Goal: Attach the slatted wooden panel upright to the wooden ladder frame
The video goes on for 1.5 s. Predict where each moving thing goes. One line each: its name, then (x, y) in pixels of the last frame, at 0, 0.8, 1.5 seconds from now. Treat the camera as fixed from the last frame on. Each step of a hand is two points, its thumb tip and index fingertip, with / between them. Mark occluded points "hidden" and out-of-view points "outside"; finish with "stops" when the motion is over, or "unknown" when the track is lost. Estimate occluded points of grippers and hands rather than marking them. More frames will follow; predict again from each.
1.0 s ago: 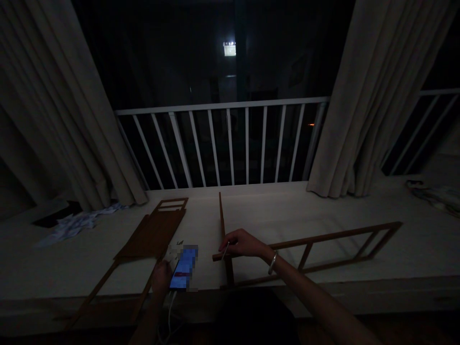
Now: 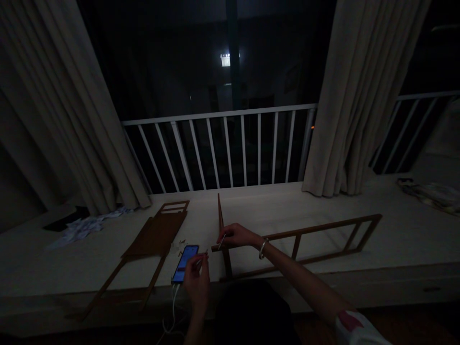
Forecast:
small screw: (206, 254) (218, 255) hidden
left hand: (205, 257)/(202, 256) (221, 259)/(221, 258) (220, 253)/(218, 247)

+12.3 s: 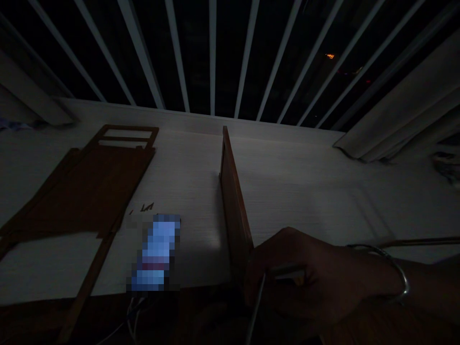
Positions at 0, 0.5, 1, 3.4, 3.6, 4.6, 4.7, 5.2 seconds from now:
small metal hex key: (260, 292) (268, 293) (286, 293) hidden hidden hidden hidden hidden
right hand: (269, 306)/(245, 306) (278, 285)/(259, 279) (299, 299)/(283, 308) unknown

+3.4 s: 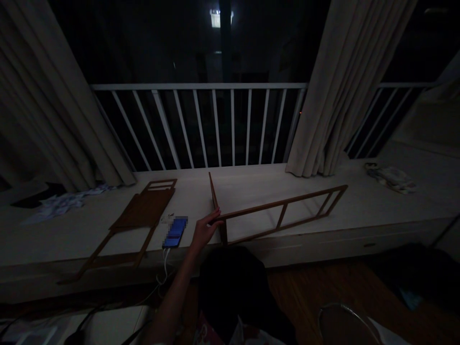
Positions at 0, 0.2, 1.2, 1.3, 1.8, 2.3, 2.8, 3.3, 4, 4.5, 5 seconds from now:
small metal hex key: hidden hidden (247, 251) (247, 258) (240, 280) (235, 270) hidden hidden hidden hidden hidden

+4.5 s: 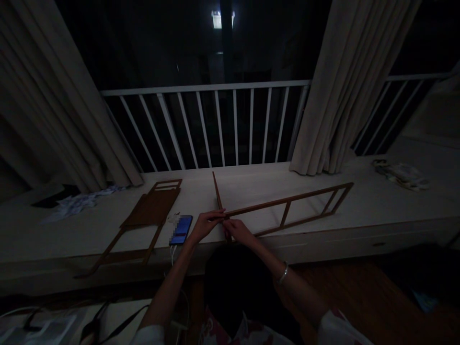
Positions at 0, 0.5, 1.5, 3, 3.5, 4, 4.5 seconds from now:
left hand: (223, 220)/(226, 216) (221, 220)/(225, 216) (221, 219)/(225, 216) (220, 215)/(224, 210) (225, 197)/(230, 199) (228, 199)/(228, 199) (229, 200)/(227, 203)

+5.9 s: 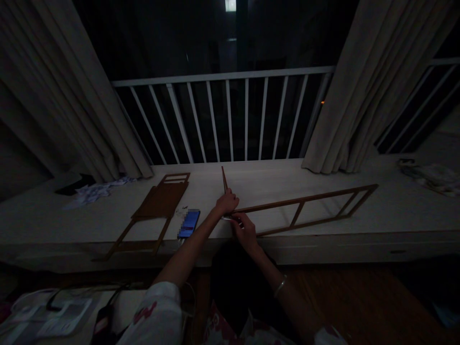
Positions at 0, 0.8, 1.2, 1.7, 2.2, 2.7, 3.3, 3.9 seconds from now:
small metal hex key: (228, 218) (233, 211) (237, 214) (240, 213) (238, 212) (237, 217) (227, 220) (226, 221)
left hand: (238, 198)/(235, 201) (236, 199)/(236, 200) (235, 201)/(235, 194) (230, 215)/(234, 205) (228, 215)/(232, 205) (229, 215)/(233, 207) (228, 217)/(232, 207) (226, 218)/(231, 205)
right hand: (234, 222)/(232, 217) (234, 221)/(233, 218) (237, 221)/(240, 213) (239, 220)/(241, 210) (238, 219)/(239, 211) (238, 219)/(238, 217) (232, 219)/(234, 217) (233, 223)/(230, 218)

